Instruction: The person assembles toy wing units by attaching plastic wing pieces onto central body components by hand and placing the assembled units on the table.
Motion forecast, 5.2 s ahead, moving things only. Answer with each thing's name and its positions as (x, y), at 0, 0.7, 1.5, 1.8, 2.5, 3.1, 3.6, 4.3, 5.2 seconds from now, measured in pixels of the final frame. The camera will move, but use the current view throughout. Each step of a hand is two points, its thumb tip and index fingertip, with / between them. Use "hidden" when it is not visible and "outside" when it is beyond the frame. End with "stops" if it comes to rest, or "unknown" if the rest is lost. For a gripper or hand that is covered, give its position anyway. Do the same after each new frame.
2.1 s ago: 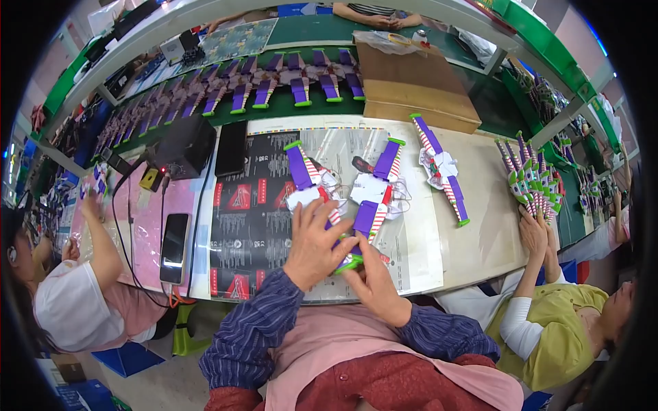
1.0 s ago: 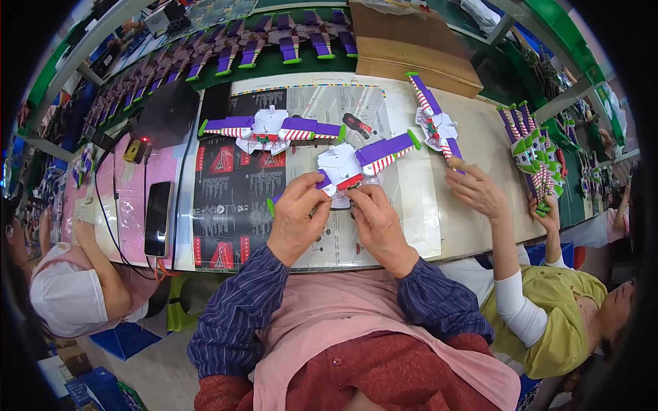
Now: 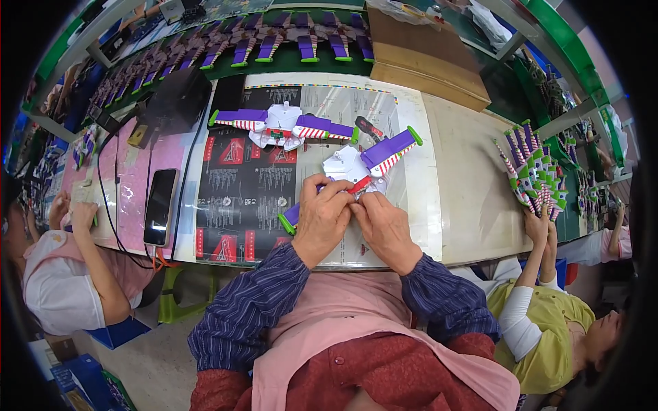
left hand: (348, 206)/(350, 200) (338, 220)/(350, 206) (342, 226)/(351, 204) (338, 217)/(350, 207) (354, 217)/(368, 199) (359, 216)/(372, 196) (359, 216)/(373, 195) (365, 215)/(376, 195) (367, 216)/(378, 196)
right hand: (357, 209)/(360, 204) (361, 207)/(360, 203) (376, 226)/(364, 208) (368, 223)/(363, 206) (381, 200)/(382, 194) (387, 195)/(389, 189) (386, 196)/(386, 190) (394, 192)/(394, 183) (390, 197)/(388, 189)

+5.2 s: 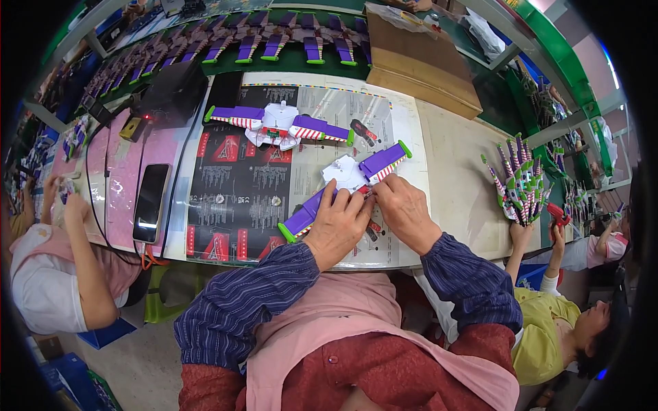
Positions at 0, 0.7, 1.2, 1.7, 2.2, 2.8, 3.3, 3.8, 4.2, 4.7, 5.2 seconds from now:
purple and white toy wing unit: (347, 176) (347, 176) (345, 177) (351, 173) (356, 173) (466, 154) stops
purple and white toy wing unit: (278, 123) (278, 123) (278, 123) (278, 123) (278, 125) (335, 157) (330, 158) (331, 157) (331, 157) (326, 160) (322, 160)
left hand: (358, 217)/(369, 198) (357, 217)/(369, 196) (356, 219)/(366, 197) (356, 214)/(368, 199) (259, 165)/(271, 131) (314, 187)/(315, 179) (319, 195)/(317, 193) (333, 191)/(335, 184) (331, 192)/(334, 187) (318, 208)/(329, 194) (322, 209)/(333, 187)
right hand: (381, 199)/(379, 191) (384, 196)/(380, 183) (377, 192)/(365, 158) (378, 194)/(374, 155) (342, 209)/(338, 179) (345, 194)/(338, 178) (350, 204)/(338, 187) (344, 200)/(344, 189) (344, 188)/(342, 182) (343, 189)/(343, 186) (355, 208)/(345, 190)

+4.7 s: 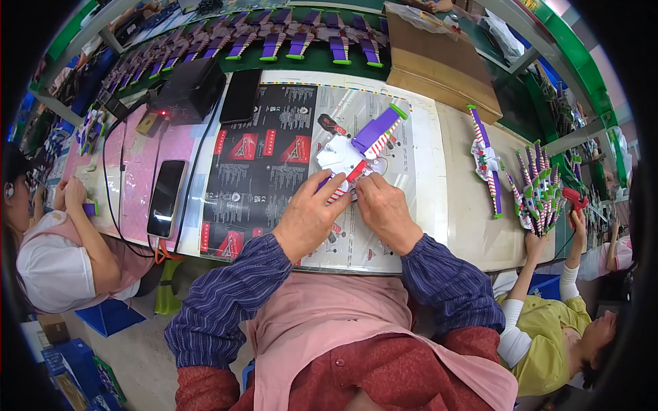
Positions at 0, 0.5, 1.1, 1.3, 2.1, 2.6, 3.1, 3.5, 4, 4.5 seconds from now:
left hand: (334, 210)/(346, 195) (339, 211)/(350, 189) (353, 205)/(351, 192) (354, 206)/(364, 190) (359, 205)/(373, 184) stops
right hand: (360, 191)/(360, 188) (371, 211)/(362, 192) (375, 192)/(374, 186) (381, 188)/(382, 183) (385, 183)/(391, 172) (389, 182)/(391, 174) (387, 187)/(382, 178) stops

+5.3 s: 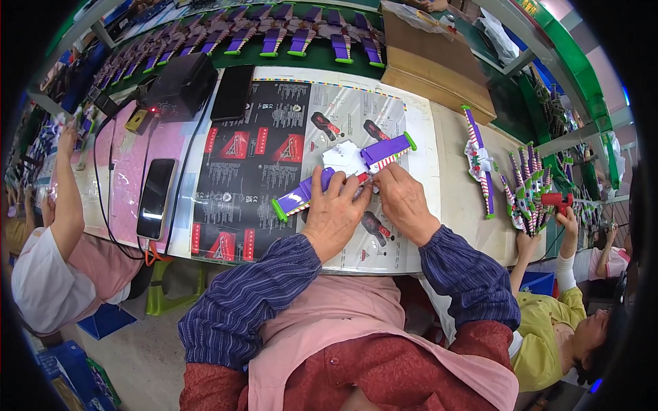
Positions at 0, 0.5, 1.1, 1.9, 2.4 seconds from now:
purple and white toy wing unit: (345, 163) (346, 162) (346, 162) (346, 164) (408, 140)
left hand: (356, 206)/(365, 184) (354, 205)/(366, 185) (348, 205)/(367, 187) (326, 203)/(340, 175) (354, 169)/(364, 140)
right hand: (385, 187)/(379, 179) (380, 179)/(373, 142) (375, 183)/(370, 147) (390, 183)/(392, 160) (388, 270)/(389, 258)

